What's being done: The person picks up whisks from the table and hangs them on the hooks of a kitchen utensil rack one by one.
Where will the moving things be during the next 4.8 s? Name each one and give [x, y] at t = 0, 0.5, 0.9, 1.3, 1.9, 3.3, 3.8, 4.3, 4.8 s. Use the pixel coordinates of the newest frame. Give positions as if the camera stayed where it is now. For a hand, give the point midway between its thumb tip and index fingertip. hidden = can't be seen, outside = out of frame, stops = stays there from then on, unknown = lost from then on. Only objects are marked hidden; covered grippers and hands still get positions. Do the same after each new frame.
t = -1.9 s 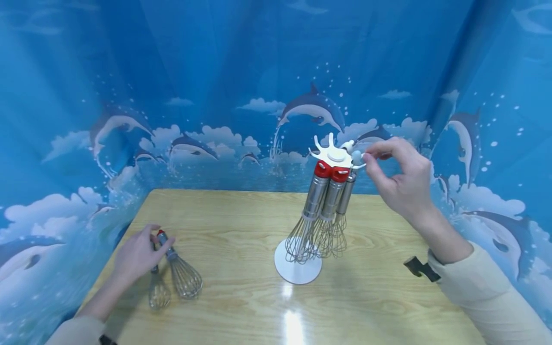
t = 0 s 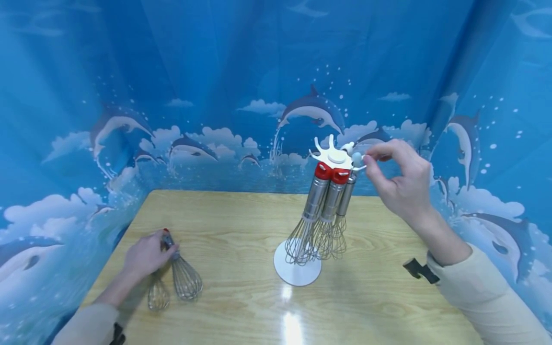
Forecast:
large steel whisk with red cap: [179, 265] [183, 262] [184, 261] [185, 261] [180, 264] [182, 256] [186, 249] [192, 242] [199, 235]
left hand: [171, 242] [175, 238] [177, 237] [176, 237] [179, 238] [189, 225] [192, 219] [197, 215] [204, 210]

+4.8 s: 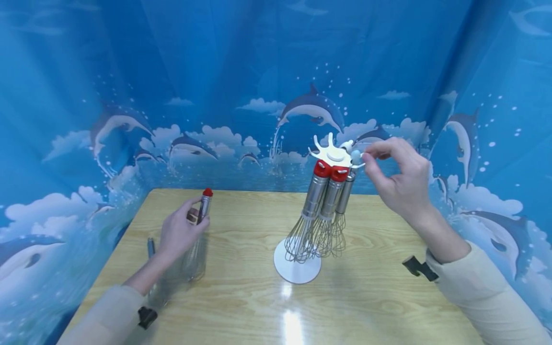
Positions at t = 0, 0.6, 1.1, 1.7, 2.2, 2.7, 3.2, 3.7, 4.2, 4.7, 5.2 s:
large steel whisk with red cap: [199, 234] [210, 224] [220, 220] [238, 215] [254, 209] [263, 198] [267, 191] [269, 186] stops
left hand: [204, 208] [215, 202] [225, 199] [245, 194] [261, 188] [273, 179] [280, 171] [285, 167] [289, 166] [290, 166] [292, 171]

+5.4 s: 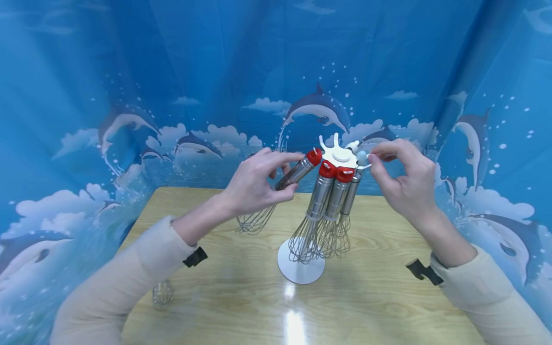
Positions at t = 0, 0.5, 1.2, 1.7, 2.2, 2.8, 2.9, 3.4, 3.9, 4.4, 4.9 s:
large steel whisk with red cap: [279, 188] [287, 194] [288, 197] [288, 201] [288, 202] [292, 200] [293, 199] [300, 198] [304, 197] stops
white rotating utensil rack: [340, 155] [340, 155] [340, 155] [340, 155] [331, 153] [330, 151] [331, 151] [333, 148] stops
left hand: [298, 172] [302, 178] [302, 182] [301, 184] [299, 185] [302, 184] [303, 184] [308, 183] [313, 181] [313, 180] [300, 183]

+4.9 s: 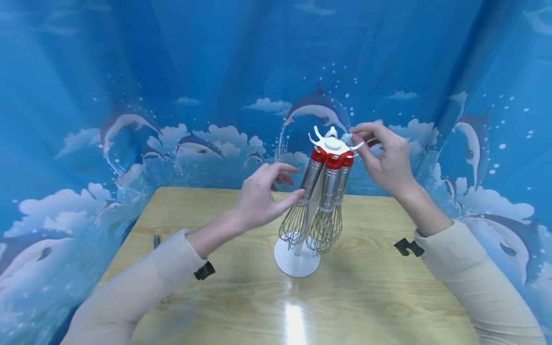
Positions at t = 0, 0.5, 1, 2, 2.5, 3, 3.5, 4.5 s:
small steel whisk with hanging loop: [157, 242] [157, 242] [157, 242] [157, 242] [157, 242] [157, 242] [157, 242] [161, 269]
left hand: [300, 182] [272, 189] [244, 194] [203, 211] [185, 219] [164, 222] [153, 232] [156, 244]

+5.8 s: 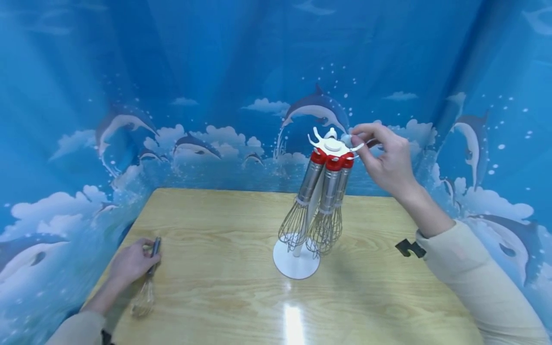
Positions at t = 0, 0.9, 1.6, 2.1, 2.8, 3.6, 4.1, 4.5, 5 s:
small steel whisk with hanging loop: [149, 277] [152, 268] [167, 265] [179, 260] [202, 250] [224, 230] [235, 218] [240, 209] [251, 195]
left hand: [154, 250] [161, 244] [178, 240] [192, 235] [216, 226] [239, 209] [250, 199] [258, 187] [267, 175]

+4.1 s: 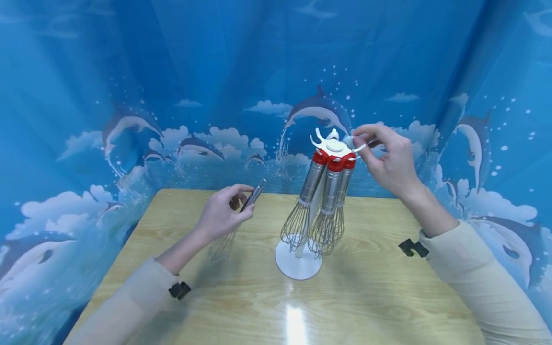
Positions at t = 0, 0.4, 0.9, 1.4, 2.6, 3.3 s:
small steel whisk with hanging loop: [238, 218] [243, 208] [254, 194] [260, 183] [274, 173] hidden
left hand: [252, 200] [260, 188] [270, 175] [278, 165] [294, 158] unknown

